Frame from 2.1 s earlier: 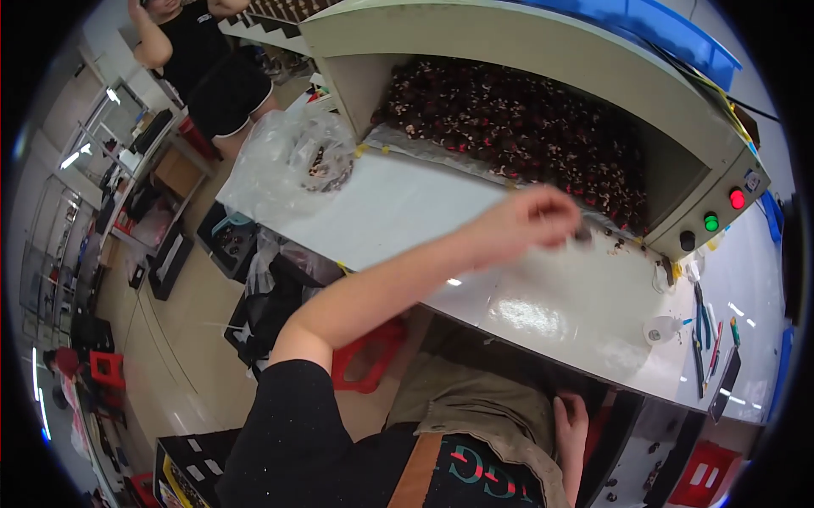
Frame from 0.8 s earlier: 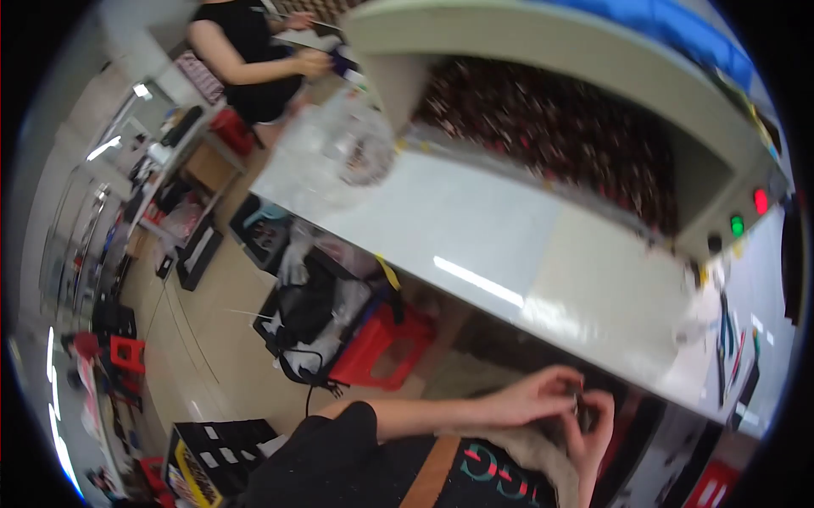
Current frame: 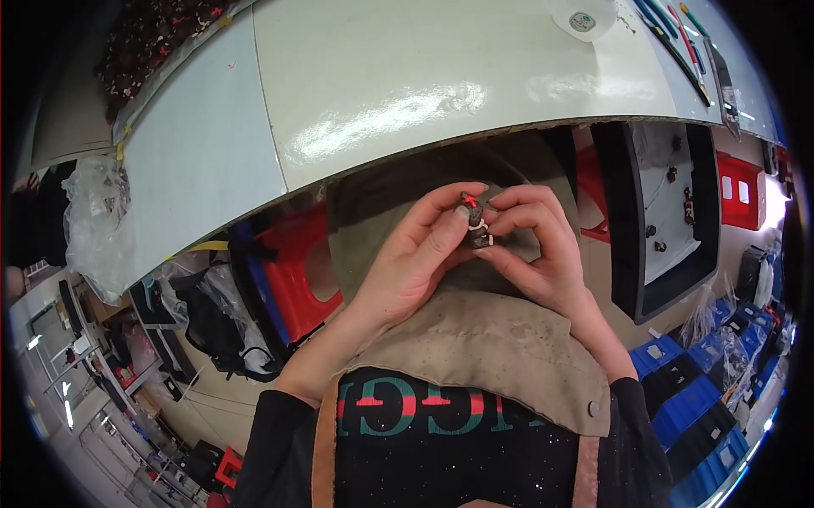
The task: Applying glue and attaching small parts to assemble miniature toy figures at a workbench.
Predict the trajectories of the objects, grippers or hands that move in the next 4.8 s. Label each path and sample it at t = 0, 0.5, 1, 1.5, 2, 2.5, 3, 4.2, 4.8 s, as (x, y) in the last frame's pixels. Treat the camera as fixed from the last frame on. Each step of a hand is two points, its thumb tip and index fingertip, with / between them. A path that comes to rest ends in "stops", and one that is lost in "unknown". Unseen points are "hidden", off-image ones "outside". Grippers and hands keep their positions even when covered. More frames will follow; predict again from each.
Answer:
right hand: (485, 248)/(499, 228) (479, 246)/(492, 222) (477, 247)/(488, 224) (483, 241)/(484, 221) (484, 242)/(492, 223) (482, 234)/(487, 213) (476, 236)/(487, 220) (469, 250)/(486, 228) (475, 254)/(489, 235)

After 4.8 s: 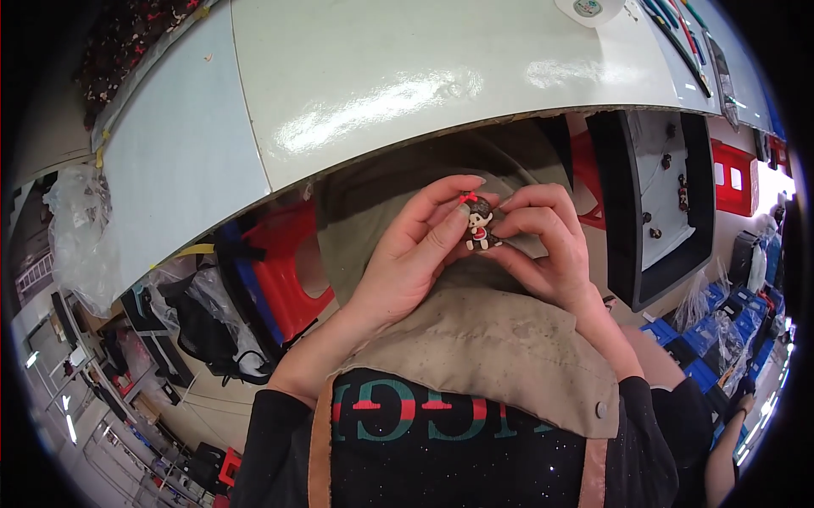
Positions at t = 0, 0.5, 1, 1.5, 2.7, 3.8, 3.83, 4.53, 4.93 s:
small brown toy figure with red bow: (478, 224) (469, 208) (458, 215) (441, 224) (462, 223) (458, 221) (468, 221) (475, 237) (476, 234)
slim black hand tool: (687, 61) (687, 61) (687, 61) (687, 61) (687, 61) (687, 61) (687, 61) (658, 21) (715, 108)
left hand: (455, 207)/(472, 177) (441, 196)/(462, 160) (457, 229)/(463, 171) (440, 245)/(452, 190) (455, 222)/(471, 191) (464, 226)/(477, 187) (467, 225)/(477, 187) (483, 263)/(490, 195) (475, 262)/(486, 198)
right hand: (487, 247)/(503, 227) (481, 240)/(496, 213) (481, 225)/(483, 197) (462, 238)/(463, 210) (485, 227)/(483, 208) (488, 218)/(488, 204) (493, 216)/(491, 202) (674, 41)/(670, 22) (721, 102)/(720, 81)

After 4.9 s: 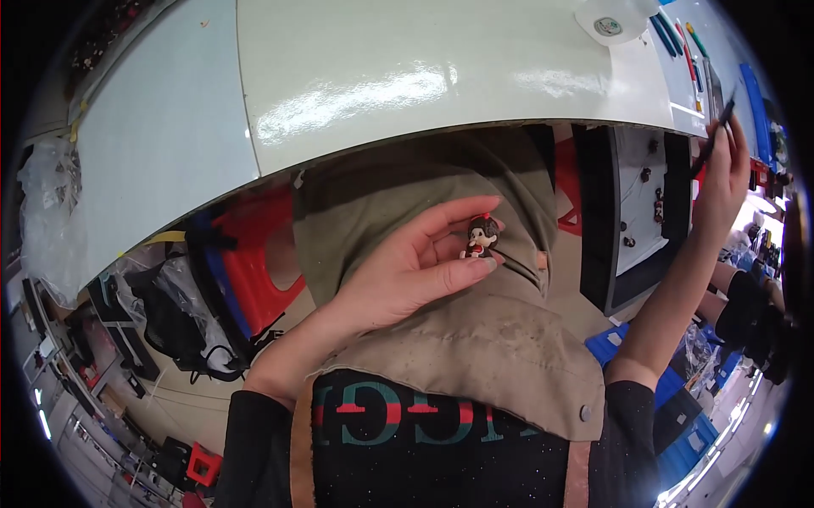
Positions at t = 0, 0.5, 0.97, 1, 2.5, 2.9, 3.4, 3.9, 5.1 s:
small brown toy figure with red bow: (481, 239) (481, 244) (470, 249) (470, 249) (465, 252) (466, 252) (468, 253) (469, 255) (484, 255)
slim black hand tool: (712, 137) (533, 267) (520, 267) (520, 267) (507, 258) (504, 257) (498, 255) (496, 256) (507, 253)
left hand: (480, 268)/(491, 203) (484, 280)/(492, 207) (476, 287)/(480, 215) (476, 287)/(480, 216) (472, 287)/(475, 220) unknown
right hand: (721, 134)/(723, 114) (552, 286)/(545, 248) (529, 283)/(521, 248) (528, 283)/(521, 248) (513, 265)/(509, 249) (504, 269)/(503, 251) (507, 265)/(502, 248) (507, 268)/(503, 249) (513, 268)/(512, 255)

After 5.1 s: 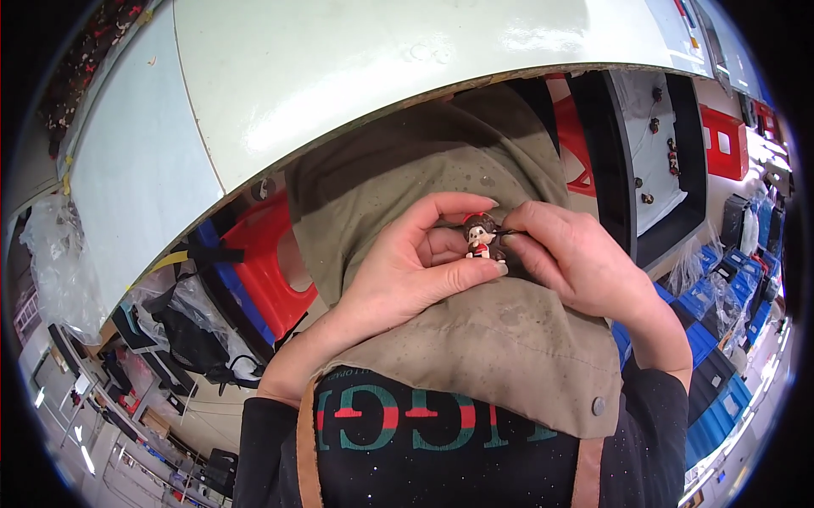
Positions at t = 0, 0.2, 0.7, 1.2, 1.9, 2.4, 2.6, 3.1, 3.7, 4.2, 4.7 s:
left hand: (488, 271)/(486, 204) (494, 277)/(490, 209) (493, 283)/(494, 214) (501, 277)/(499, 209) (498, 281)/(495, 212) (497, 283)/(498, 217) (497, 283)/(496, 217) (495, 284)/(492, 217) (493, 280)/(492, 205) stops
right hand: (514, 248)/(512, 233) (514, 251)/(521, 235) (508, 256)/(525, 240) (512, 252)/(534, 239) (512, 249)/(535, 237) (511, 260)/(532, 243) (511, 258)/(534, 240) (510, 253)/(534, 241) (534, 248)/(512, 214) stops

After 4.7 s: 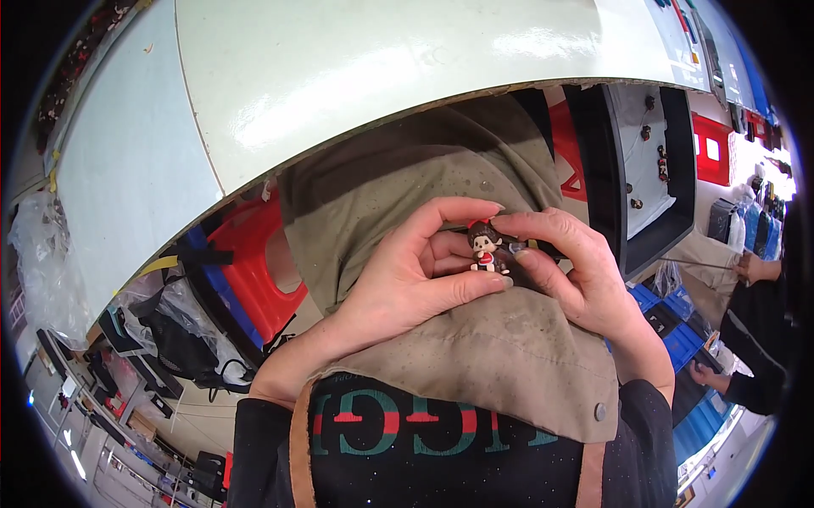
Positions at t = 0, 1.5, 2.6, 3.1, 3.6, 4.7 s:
right hand: (527, 256)/(509, 223) (528, 245)/(505, 216) (523, 251)/(504, 225) (537, 238)/(520, 209) (527, 250)/(509, 223) (527, 251)/(509, 223)

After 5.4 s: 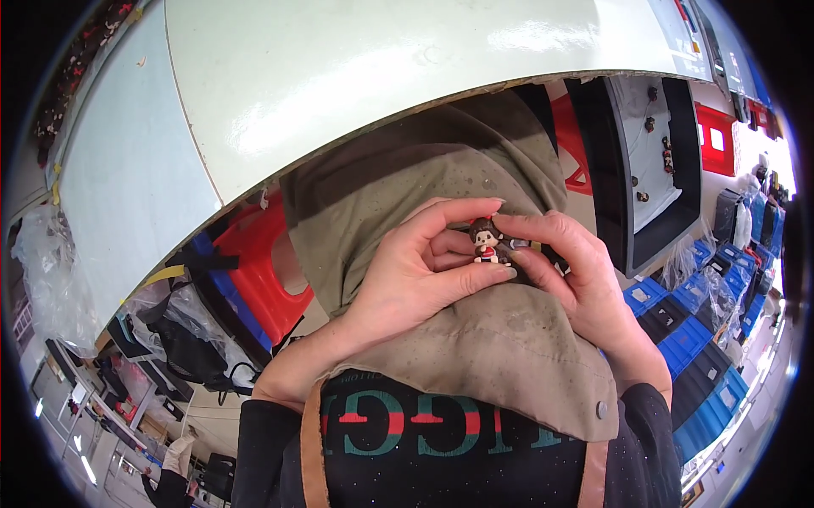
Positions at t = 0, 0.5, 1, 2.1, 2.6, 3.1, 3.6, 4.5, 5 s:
right hand: (524, 255)/(511, 222) (530, 241)/(508, 219) (530, 255)/(510, 218) (527, 251)/(512, 221) (528, 251)/(511, 221) (529, 251)/(511, 220) (525, 253)/(509, 225) (536, 239)/(519, 210) (531, 247)/(514, 213)

